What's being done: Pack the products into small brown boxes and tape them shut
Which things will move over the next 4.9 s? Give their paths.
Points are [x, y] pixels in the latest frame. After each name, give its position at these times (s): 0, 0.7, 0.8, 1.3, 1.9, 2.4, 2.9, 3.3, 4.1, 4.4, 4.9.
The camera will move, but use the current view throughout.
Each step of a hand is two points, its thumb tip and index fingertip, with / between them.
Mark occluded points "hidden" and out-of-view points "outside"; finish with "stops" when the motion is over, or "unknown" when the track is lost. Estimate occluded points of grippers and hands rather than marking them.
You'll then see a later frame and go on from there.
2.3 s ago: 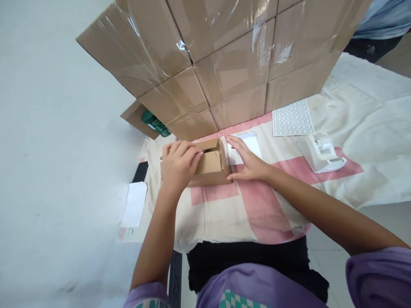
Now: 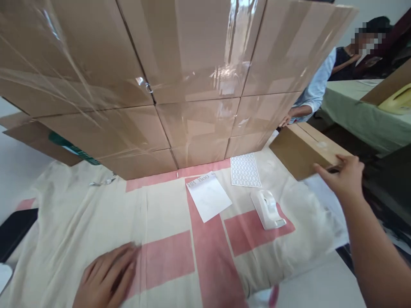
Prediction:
small brown cardboard box: [40, 139] [40, 139] [40, 139] [4, 123] outside outside outside [3, 152] outside outside outside
red snack packet: hidden hidden hidden hidden [76, 121] [76, 121] [16, 95] outside [117, 229] [125, 274] outside
left hand: [124, 269]/[134, 250] [23, 199]/outside [28, 180]/outside [9, 144]/[15, 144] [10, 174]/[6, 175] [21, 173]/outside [27, 172]/outside [35, 174]/outside outside outside outside
right hand: [308, 167]/[333, 154] [198, 142]/[206, 116] [157, 163]/[140, 143] [76, 181]/[73, 173] [31, 162]/[31, 161] [27, 104]/[37, 105] [37, 101]/[47, 102] outside [120, 227]/[88, 244] [135, 280]/[106, 306] outside

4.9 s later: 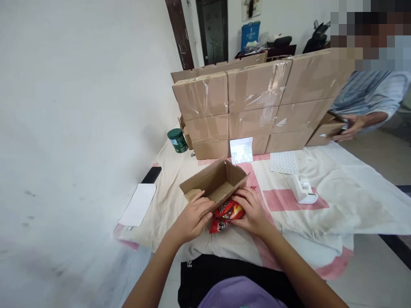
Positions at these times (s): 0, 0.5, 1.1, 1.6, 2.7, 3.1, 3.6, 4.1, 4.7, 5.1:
small brown cardboard box: [215, 185] [230, 202] [238, 208] [232, 200] [233, 197] [224, 177] stops
red snack packet: [226, 216] [340, 197] [228, 201] [227, 189] stops
left hand: [211, 213]/[219, 207] [206, 236]/[208, 230] [218, 244]/[216, 233] [207, 239]/[204, 203] [240, 210]/[234, 190] [238, 204]/[234, 187] [239, 186]/[234, 172] [315, 211]/[323, 195] [314, 198]/[310, 178] [312, 199]/[306, 177]
right hand: [228, 215]/[231, 201] [319, 175]/[285, 158] [226, 205]/[230, 202] [279, 193]/[259, 188] [265, 195]/[252, 194] [307, 192]/[302, 187] [324, 183]/[313, 193] [316, 183]/[311, 190] [314, 183]/[310, 190] [308, 187]/[310, 193]

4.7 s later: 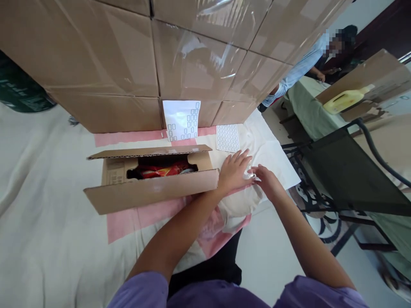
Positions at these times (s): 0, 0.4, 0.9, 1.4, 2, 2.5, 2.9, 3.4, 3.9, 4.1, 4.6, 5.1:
left hand: [253, 178]/[252, 158] [252, 179]/[250, 156] [255, 178]/[247, 150] [254, 176]/[248, 149] [251, 177]/[247, 150] [251, 177]/[248, 151] [250, 178]/[248, 151] [253, 179]/[250, 153] stops
right hand: [256, 164]/[250, 170] [251, 169]/[251, 173] [254, 169]/[257, 176] [250, 178]/[256, 187] [249, 175]/[253, 187] [250, 175]/[252, 188] [250, 176]/[253, 188] [253, 181]/[249, 185] stops

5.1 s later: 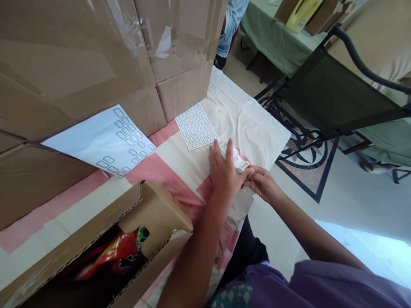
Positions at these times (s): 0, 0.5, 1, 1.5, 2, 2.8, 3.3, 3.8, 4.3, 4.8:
small brown cardboard box: [103, 261] [103, 261] [103, 261] [103, 261] [103, 261] [115, 268] [122, 244] [117, 250] [116, 259] [117, 271]
strip of clear tape: hidden hidden [248, 190] outside hidden hidden hidden outside [110, 271] [111, 287]
left hand: [251, 167]/[230, 140] [248, 164]/[228, 139] [245, 188]/[239, 174] unknown
right hand: [247, 174]/[247, 176] [250, 177]/[255, 180] [253, 195]/[257, 202] unknown

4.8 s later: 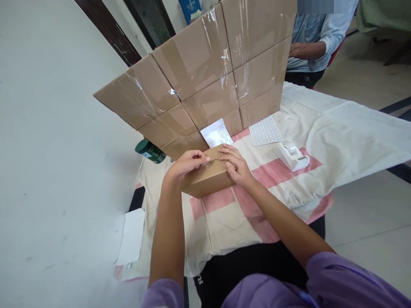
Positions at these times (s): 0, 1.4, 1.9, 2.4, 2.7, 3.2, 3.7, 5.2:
small brown cardboard box: [207, 173] [209, 173] [201, 174] [185, 172] stops
partly used white sticker sheet: [216, 133] [216, 133] [216, 133] [218, 139] [221, 138] [221, 138] [220, 140] [224, 137]
strip of clear tape: [209, 162] [207, 160] [193, 166] [180, 171] stops
left hand: [213, 158]/[204, 164] [209, 162]/[205, 156] [196, 161]/[193, 159] [241, 149]/[244, 148] [237, 156]/[236, 152] [233, 158]/[226, 152] [233, 160]/[222, 149] [222, 154]/[220, 149]
right hand: [226, 163]/[218, 161] [226, 164]/[219, 161] [233, 143]/[235, 138] [229, 140]/[228, 143] [232, 145]/[230, 141] [233, 142]/[234, 138] [226, 151]/[224, 149] [226, 151]/[223, 146]

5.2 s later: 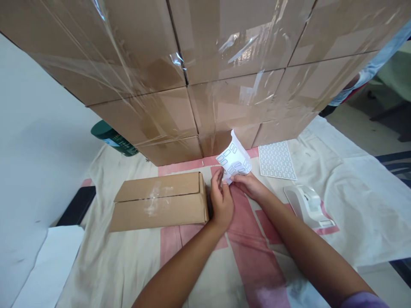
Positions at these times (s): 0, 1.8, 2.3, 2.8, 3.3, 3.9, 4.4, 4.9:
small brown cardboard box: [161, 202] [161, 202] [161, 202] [161, 202] [161, 202] [161, 202] [161, 202] [166, 196]
partly used white sticker sheet: [234, 159] [240, 171] [242, 169] [235, 167] stops
small white label sticker: hidden [216, 184] [217, 184] [218, 185] [221, 187] [224, 181] [212, 189] [208, 194]
left hand: [223, 180]/[221, 170] [219, 179]/[223, 186] [221, 179]/[224, 187] [225, 180]/[225, 186] [226, 180]/[227, 186] [223, 179]/[220, 180] [124, 247]/[104, 252] [112, 229]/[125, 216]
right hand: [230, 177]/[226, 167] [246, 173]/[241, 170] [249, 171]/[245, 162] [241, 169]/[239, 162] [247, 159]/[248, 151] [227, 178]/[225, 181] [216, 195]/[209, 192] [213, 198]/[206, 198]

